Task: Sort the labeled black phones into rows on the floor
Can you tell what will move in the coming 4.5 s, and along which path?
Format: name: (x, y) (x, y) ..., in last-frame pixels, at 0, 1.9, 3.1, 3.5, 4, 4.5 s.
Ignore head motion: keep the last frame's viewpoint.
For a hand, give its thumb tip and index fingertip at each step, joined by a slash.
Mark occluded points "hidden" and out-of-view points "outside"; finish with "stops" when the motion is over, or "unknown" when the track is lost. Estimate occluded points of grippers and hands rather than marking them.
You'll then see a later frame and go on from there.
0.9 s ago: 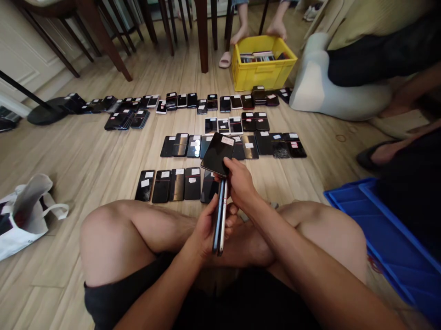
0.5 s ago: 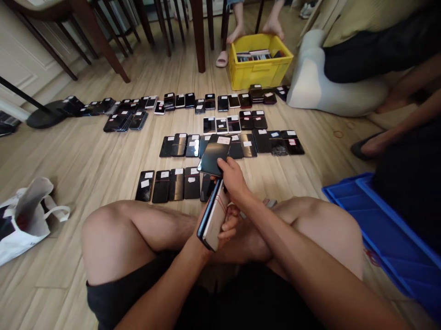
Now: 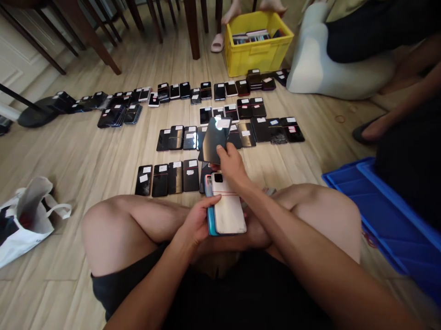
wide black phone with pink-white label: (215, 140) hidden (231, 136) (225, 142) (219, 150) (252, 114)
white-backed phone with rubber band: (228, 204) (216, 198) (225, 190) (222, 194) (220, 199) (229, 189)
phone with iridescent blue back: (211, 207) (198, 200) (203, 197) (204, 200) (209, 209) (222, 191)
left hand: (223, 196)/(231, 194) (211, 188)/(211, 180) (208, 187)/(209, 183) (212, 188)/(213, 184) (218, 194)/(220, 189) (239, 181)/(220, 167)

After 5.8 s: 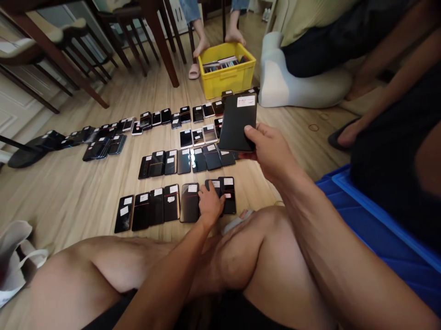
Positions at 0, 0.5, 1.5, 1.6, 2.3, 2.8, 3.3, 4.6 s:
wide black phone with pink-white label: (238, 123) (237, 126) (233, 136) (233, 136) (224, 144) (235, 130) (234, 133) (187, 160)
phone with iridescent blue back: (213, 194) (222, 196) (210, 197) (209, 198) (206, 201) stops
left hand: (223, 195)/(210, 181) (231, 204)/(219, 185) (211, 204)/(210, 188) (215, 210)/(216, 192) (217, 213)/(231, 202) (218, 213)/(230, 202) (211, 214)/(223, 199) (185, 225)/(197, 208)
right hand: (243, 126)/(241, 134) (242, 130)/(240, 137) (236, 138)/(240, 147) (235, 139)/(240, 149) (227, 145)/(233, 154) (239, 129)/(244, 142) (236, 134)/(241, 143) (187, 168)/(197, 171)

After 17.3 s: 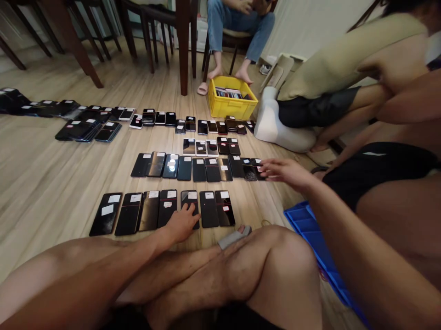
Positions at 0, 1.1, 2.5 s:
right hand: (267, 165)/(261, 164) (227, 195)/(229, 190) (227, 196)/(228, 194)

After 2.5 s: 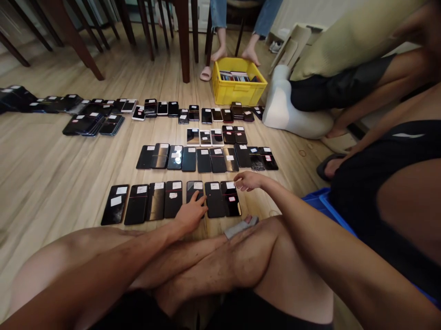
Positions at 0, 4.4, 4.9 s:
left hand: (197, 215)/(206, 211) (184, 204)/(177, 190) (184, 205)/(176, 185)

